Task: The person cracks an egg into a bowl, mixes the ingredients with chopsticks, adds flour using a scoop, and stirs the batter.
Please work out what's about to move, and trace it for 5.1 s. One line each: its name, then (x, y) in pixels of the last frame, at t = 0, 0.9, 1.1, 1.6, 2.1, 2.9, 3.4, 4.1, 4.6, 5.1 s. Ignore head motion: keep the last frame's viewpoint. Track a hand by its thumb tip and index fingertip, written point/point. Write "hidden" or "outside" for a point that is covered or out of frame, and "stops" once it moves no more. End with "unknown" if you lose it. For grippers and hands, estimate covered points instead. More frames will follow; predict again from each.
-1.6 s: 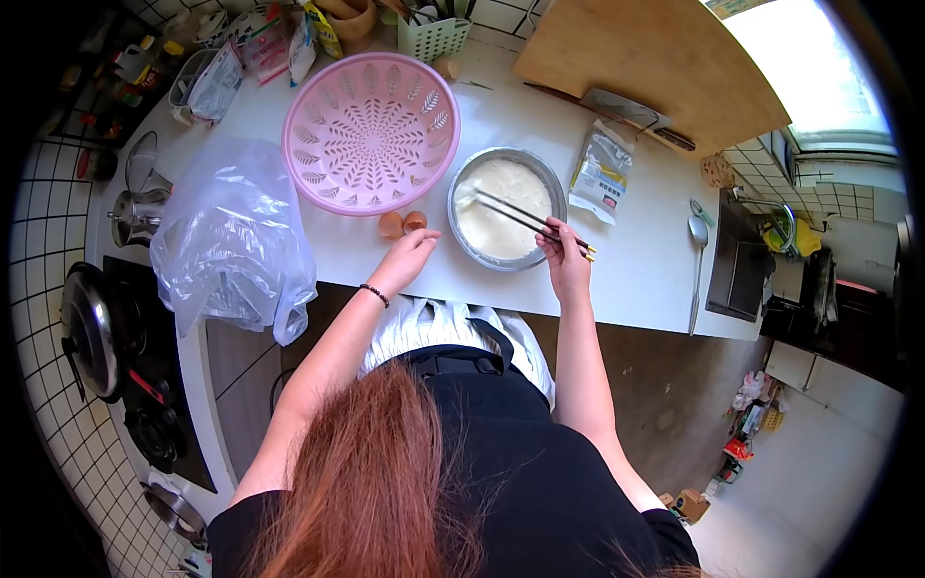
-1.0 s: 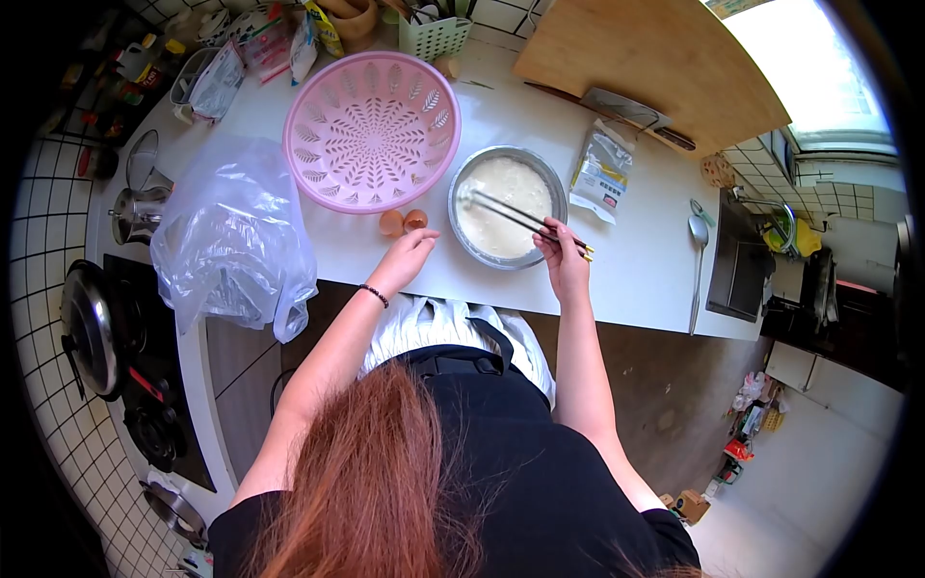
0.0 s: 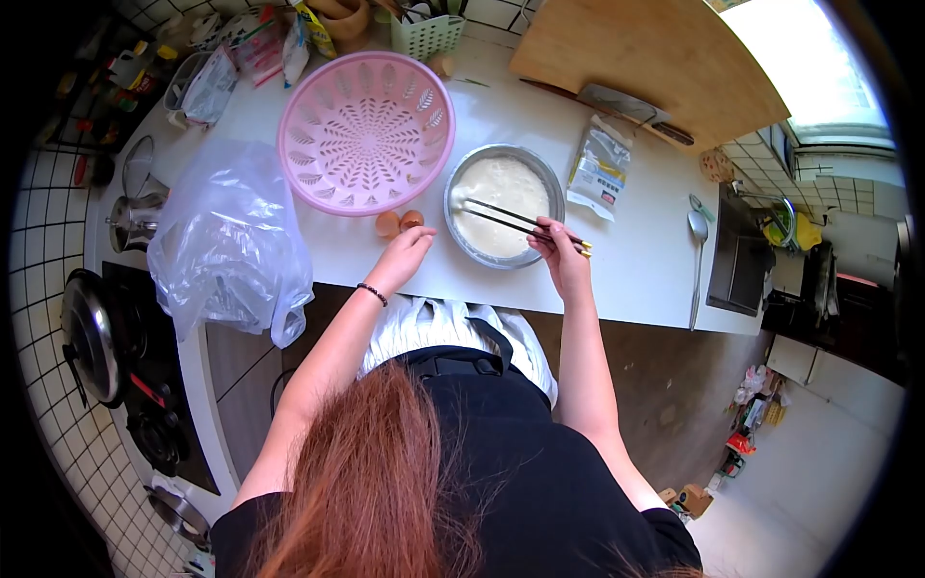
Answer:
metal bowl of batter: (503, 207) (507, 205) (507, 212) (484, 283) (354, 476) outside outside outside outside outside
pair of black chopsticks with gold ends: (526, 225) (544, 203) (542, 205) (520, 250) (356, 441) outside outside outside outside outside
left hand: (428, 238)/(434, 233) (452, 218)/(449, 225) (456, 234)/(454, 240) (443, 336)/(443, 347) (366, 517)/(372, 522) outside outside outside outside outside
right hand: (560, 225)/(545, 218) (569, 197)/(564, 187) (565, 194)/(556, 184) (541, 230)/(525, 217) (347, 434)/(332, 426) outside outside outside outside outside

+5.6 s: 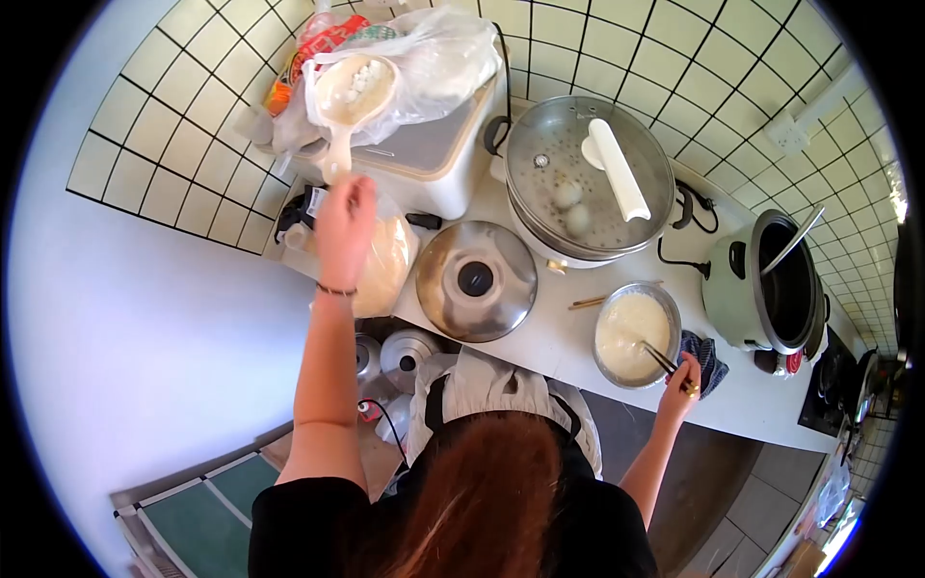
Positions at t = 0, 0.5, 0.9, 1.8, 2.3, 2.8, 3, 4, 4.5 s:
pair of black chopsticks with gold ends: (668, 366) (662, 354) (654, 350) (672, 383) (679, 386) (685, 401) stops
cream plastic flour scoop: (354, 98) (358, 96) (348, 84) (544, 285) (645, 342) (649, 330) (649, 329) (647, 325) (645, 321)
left hand: (377, 187)/(373, 190) (350, 135)/(363, 150) (344, 146)/(352, 158) (491, 403)/(485, 409) (605, 402)/(598, 409) (621, 372)/(603, 383) (621, 372)/(600, 379) (619, 368)/(601, 373) (615, 366)/(600, 370)
right hand: (684, 364)/(681, 355) (675, 365)/(668, 358) (669, 364)/(664, 356) (687, 384)/(679, 378) (688, 389)/(681, 383) (692, 403)/(687, 398) stops

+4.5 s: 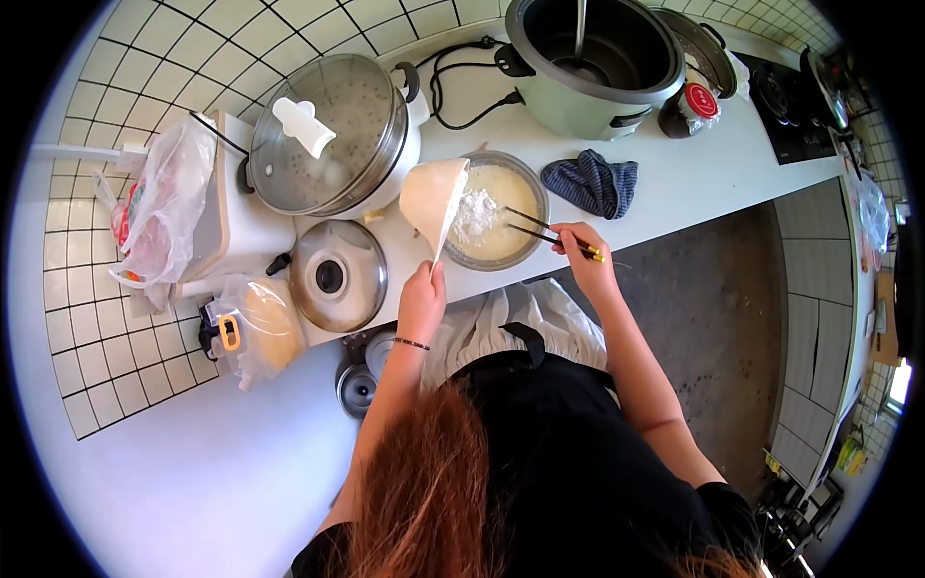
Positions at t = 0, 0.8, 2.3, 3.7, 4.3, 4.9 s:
pair of black chopsticks with gold ends: (554, 236) hidden (503, 226) (505, 213) stops
cream plastic flour scoop: (435, 204) hidden (374, 246) (240, 296) (139, 251) (150, 251)

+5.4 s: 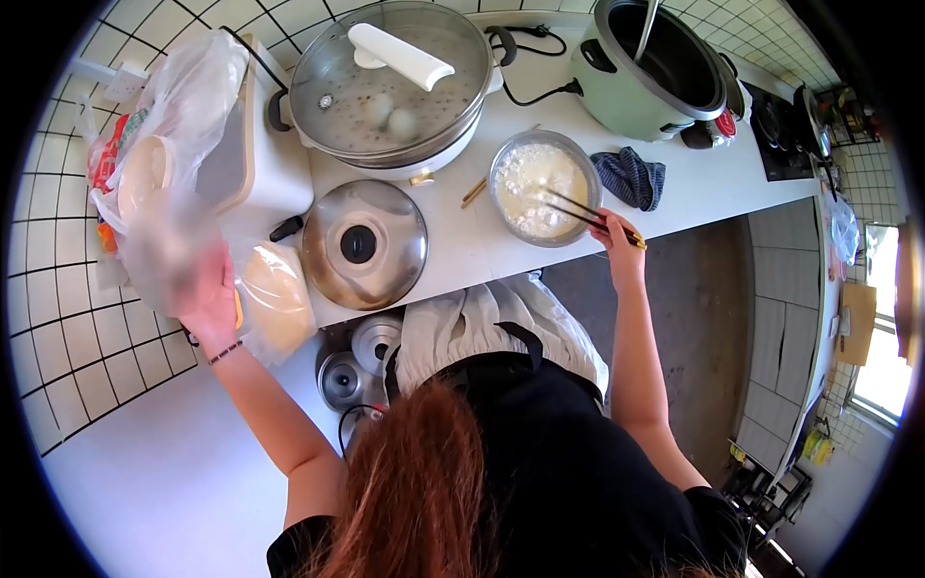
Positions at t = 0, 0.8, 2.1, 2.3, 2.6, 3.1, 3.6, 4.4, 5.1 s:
pair of black chopsticks with gold ends: (591, 217) (623, 217) (618, 203) (610, 202) (602, 205) (603, 195) (629, 193) (628, 184) (620, 180)
left hand: (177, 265)/(196, 233) (489, 247)/(497, 261) (507, 231)/(506, 233) stops
right hand: (613, 216)/(603, 210) (643, 203)/(632, 208) (631, 194)/(620, 196) (628, 195)/(615, 195) (624, 196)/(611, 195) (623, 189)/(610, 189) (640, 183)/(630, 181) (630, 177)/(622, 176) (621, 173)/(616, 173)

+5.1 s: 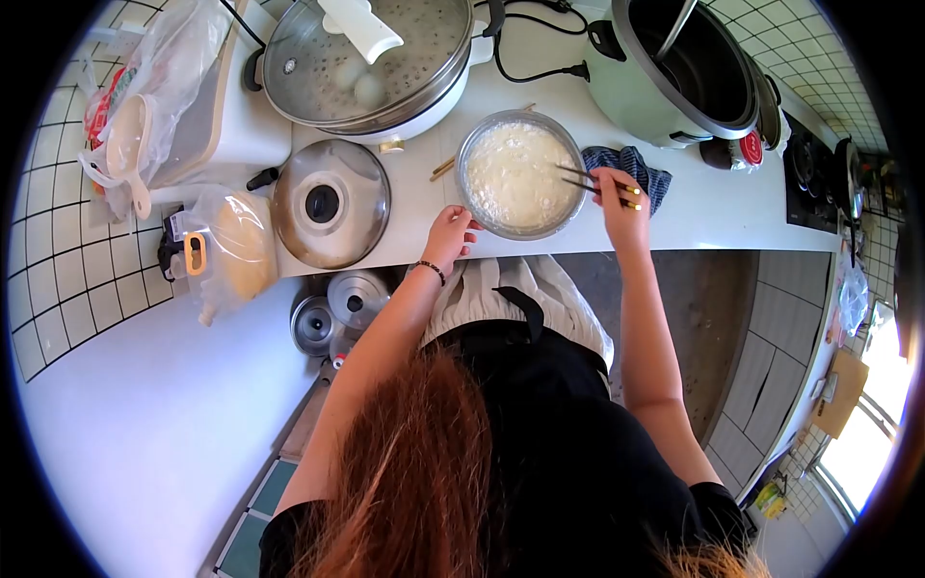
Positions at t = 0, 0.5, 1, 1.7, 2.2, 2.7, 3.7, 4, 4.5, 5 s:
pair of black chopsticks with gold ends: (597, 184) (583, 205) (540, 193) (544, 194) (573, 180) (598, 200) (559, 182) (580, 209) (545, 197) (555, 183)
right hand: (600, 177)/(595, 174) (589, 190)/(580, 192) (549, 188)/(542, 186) (555, 188)/(546, 185) (578, 180)/(573, 173) (605, 188)/(595, 188) (568, 184)/(562, 177) (590, 194)/(580, 195) (554, 194)/(545, 191) (563, 186)/(556, 178)

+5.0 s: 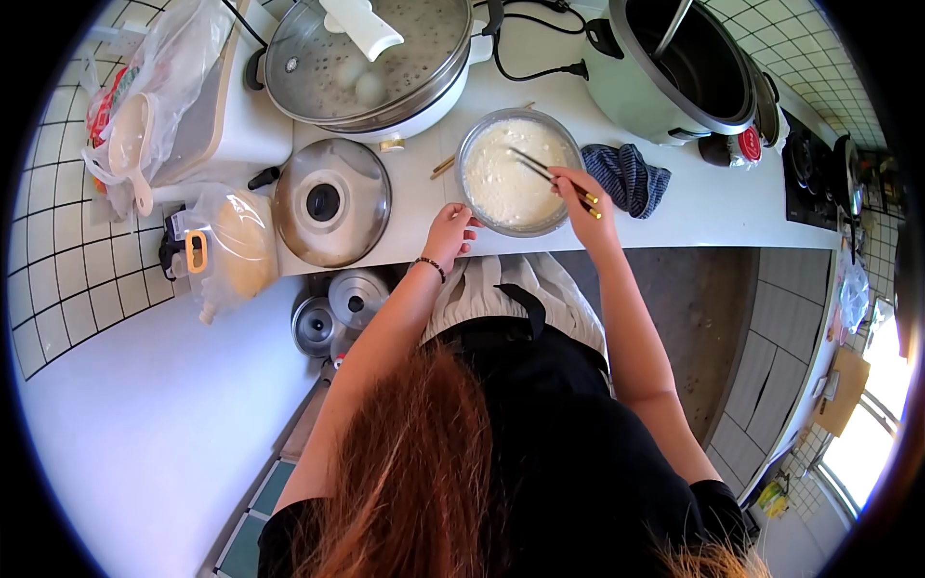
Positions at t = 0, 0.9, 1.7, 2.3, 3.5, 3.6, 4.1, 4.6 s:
pair of black chopsticks with gold ends: (555, 179) (553, 202) (580, 199) (568, 200) (547, 192) (561, 201) (569, 213) (570, 213)
right hand: (563, 181)/(556, 174) (563, 193)/(553, 194) (591, 183)/(579, 188) (577, 185)/(567, 188) (556, 187)/(546, 185) (571, 189)/(560, 190) (593, 195)/(580, 204) (593, 196)/(579, 205)

